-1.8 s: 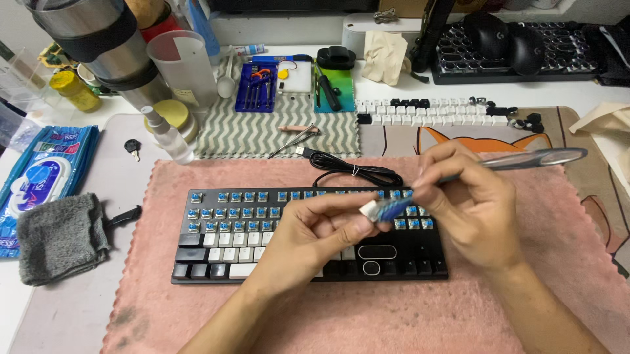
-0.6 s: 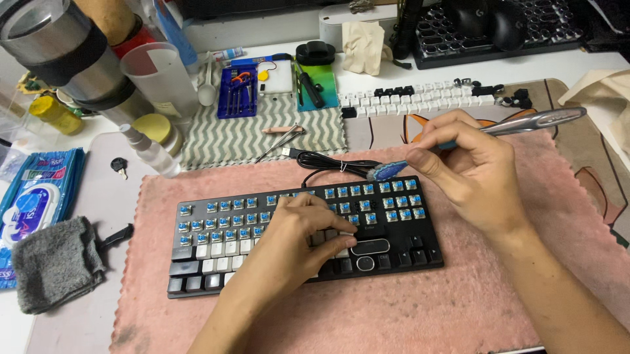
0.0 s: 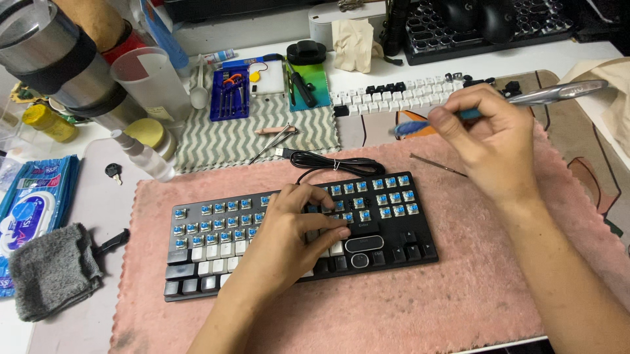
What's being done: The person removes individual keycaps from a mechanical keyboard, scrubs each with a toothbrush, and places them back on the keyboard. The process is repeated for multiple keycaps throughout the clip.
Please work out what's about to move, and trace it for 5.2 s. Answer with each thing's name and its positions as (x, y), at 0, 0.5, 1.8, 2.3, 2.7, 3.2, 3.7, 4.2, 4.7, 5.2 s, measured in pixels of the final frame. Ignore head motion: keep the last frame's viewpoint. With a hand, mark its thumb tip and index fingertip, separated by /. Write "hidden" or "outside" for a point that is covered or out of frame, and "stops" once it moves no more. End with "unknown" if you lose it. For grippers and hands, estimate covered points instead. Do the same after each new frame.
blue and silver toothbrush: (497, 106) (507, 98) (523, 93) (505, 104) (416, 186) (396, 202) (372, 220) (377, 218) (383, 215) (377, 234)
black keycap: (341, 110) (341, 110) (338, 116) (341, 143) (333, 210) (321, 304) (312, 325) (319, 319) (324, 319) (327, 321)
left hand: (347, 234)/(346, 229) (343, 232)/(342, 231) (334, 128)/(333, 113) (343, 155)/(342, 145) (333, 258)/(329, 235) (320, 322)/(310, 276) (315, 326)/(322, 309) (323, 331)/(324, 312) (318, 336)/(329, 307) (329, 339)/(329, 307)
right hand: (434, 110)/(441, 112) (453, 90)/(459, 100) (465, 85)/(469, 97) (440, 107)/(444, 112) (350, 226)/(355, 221) (346, 254)/(351, 247) (340, 285)/(341, 276) (344, 285)/(348, 276) (349, 282)/(349, 270) (348, 313)/(352, 296)

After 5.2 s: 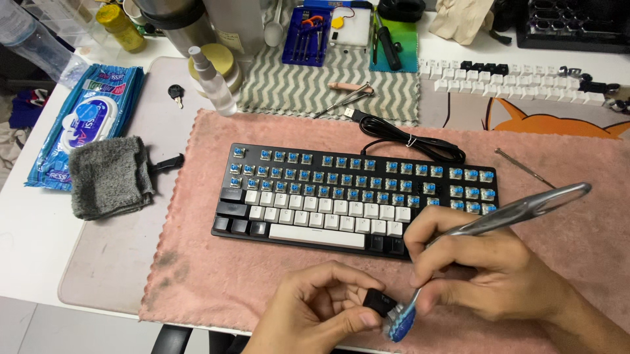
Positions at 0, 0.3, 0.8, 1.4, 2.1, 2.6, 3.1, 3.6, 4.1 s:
blue and silver toothbrush: (472, 231) (467, 227) (473, 215) (486, 218) (487, 206) (519, 187) (510, 192) (504, 191) (502, 190)
black keycap: (379, 303) (382, 317) (379, 291) (378, 294) (371, 281) (369, 283) (326, 270) (356, 293) (241, 194)
left hand: (377, 321)/(380, 288) (387, 348)/(377, 317) (380, 310)/(387, 277) (369, 301)/(387, 271) (358, 284)/(385, 264) (350, 276)/(385, 264) (303, 250)/(343, 268) (341, 274)/(373, 278) (234, 206)/(240, 185)
right hand: (420, 306)/(421, 287) (418, 299)/(413, 278) (414, 280)/(412, 262) (424, 286)/(418, 264) (419, 257)/(419, 239) (446, 217)/(451, 212) (446, 215)/(451, 209) (447, 208)/(451, 205) (449, 204)/(454, 198)

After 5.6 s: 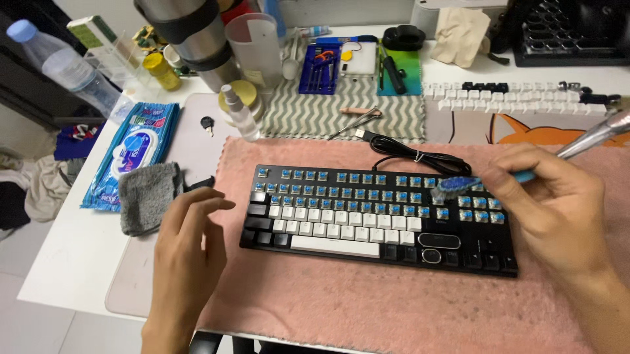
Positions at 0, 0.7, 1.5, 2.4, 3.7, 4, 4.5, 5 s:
blue and silver toothbrush: (541, 167) (544, 172) (529, 179) (525, 178) (602, 135) outside outside outside
left hand: (203, 220)/(227, 205) (256, 237)/(262, 194) (257, 244)/(252, 207) (258, 261)/(230, 226) (375, 166)/(368, 133) (422, 109)/(424, 85) (420, 101)/(441, 69) (424, 100)/(442, 69)
right hand: (486, 173)/(491, 172) (491, 175)/(496, 179) (490, 173)/(493, 181) (487, 172)/(492, 181) (558, 125)/(555, 142) (605, 102)/(597, 125) (618, 99)/(610, 124) (620, 99)/(610, 121)

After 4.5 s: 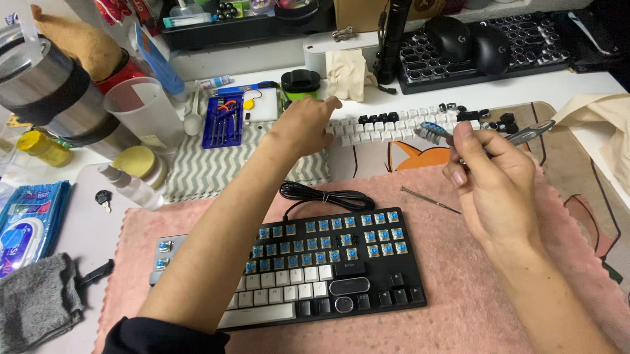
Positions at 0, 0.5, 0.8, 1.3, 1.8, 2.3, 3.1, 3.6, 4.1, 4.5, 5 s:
blue and silver toothbrush: (489, 144) (490, 143) (491, 143) (492, 145) (431, 196) (361, 304) (344, 310) (346, 302) (353, 299) (352, 303) (348, 295)
white keycap: hidden hidden hidden (334, 158) (306, 269) (294, 320) outside outside outside outside outside
white keycap: hidden hidden hidden (346, 167) (338, 155) stops
left hand: (324, 138)/(337, 106) (328, 136)/(336, 108) (333, 149)/(333, 119) (342, 174)/(346, 163) (309, 280)/(312, 267) outside/(272, 345) outside outside outside outside outside
right hand: (462, 130)/(462, 152) (463, 130)/(461, 150) (465, 129)/(462, 151) (464, 130)/(461, 152) (378, 229)/(377, 214) outside/(302, 344) outside/(307, 353) (315, 350)/(307, 334) (331, 346)/(320, 326) (332, 353)/(323, 338) (322, 345)/(313, 328)

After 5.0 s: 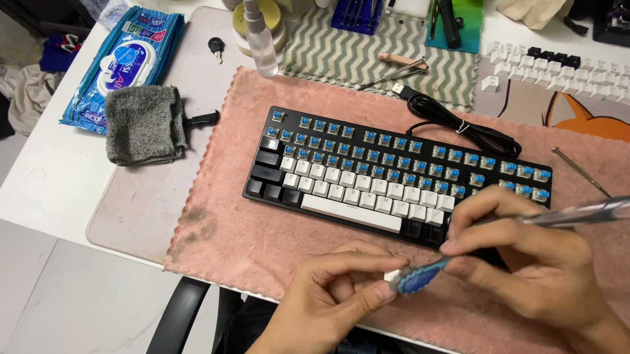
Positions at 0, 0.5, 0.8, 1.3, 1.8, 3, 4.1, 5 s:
blue and silver toothbrush: (512, 228) (513, 225) (521, 225) (522, 232) (520, 233) (577, 187) outside outside
white keycap: (393, 278) (386, 272) (396, 270) (410, 293) (395, 276) (274, 129) stops
white keycap: (489, 84) (489, 84) (489, 84) (489, 84) (489, 84) (489, 84) (489, 84) (506, 142)
left hand: (395, 292)/(405, 264) (393, 288)/(393, 260) (391, 280)/(404, 260) (406, 301)/(438, 273) (388, 287)/(415, 261) (271, 133)/(269, 126) (447, 90)/(444, 85) (508, 167)/(509, 136)
right hand: (450, 266)/(445, 246) (447, 256)/(446, 236) (456, 257)/(455, 237) (455, 269)/(454, 248) (461, 263)/(460, 242) (501, 202)/(509, 187) outside (590, 151)/(589, 144)

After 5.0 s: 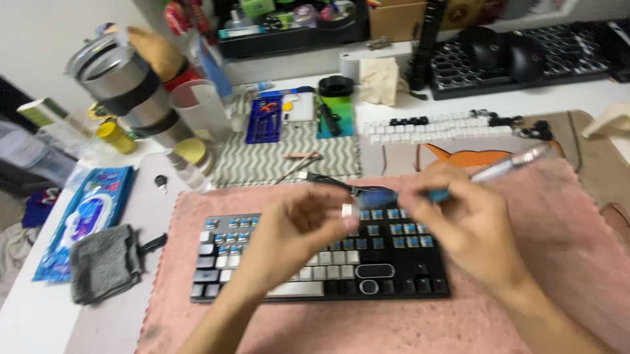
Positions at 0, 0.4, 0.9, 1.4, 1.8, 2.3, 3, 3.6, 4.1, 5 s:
blue and silver toothbrush: (458, 184) (419, 242) (422, 242) (418, 242) (407, 251) (413, 242) (407, 234) (415, 229) (408, 245) (427, 217)
white keycap: (348, 210) (325, 281) (326, 287) (314, 291) (320, 286) (319, 289) (318, 294) (319, 295) (320, 301) (219, 248)
left hand: (354, 227)/(354, 204) (327, 298)/(333, 271) (334, 304)/(329, 276) (332, 304)/(315, 276) (319, 298)/(316, 277) (315, 288)/(317, 273) (329, 301)/(318, 275) (329, 308)/(320, 283) (337, 309)/(335, 285) (218, 255)/(221, 241)
right hand: (406, 200)/(405, 194) (365, 280)/(361, 268) (367, 285)/(361, 270) (362, 280)/(359, 266) (353, 289)/(348, 276) (357, 277)/(353, 266) (361, 271)/(356, 260) (371, 272)/(364, 261) (362, 286)/(356, 272) (380, 244)/(379, 232)

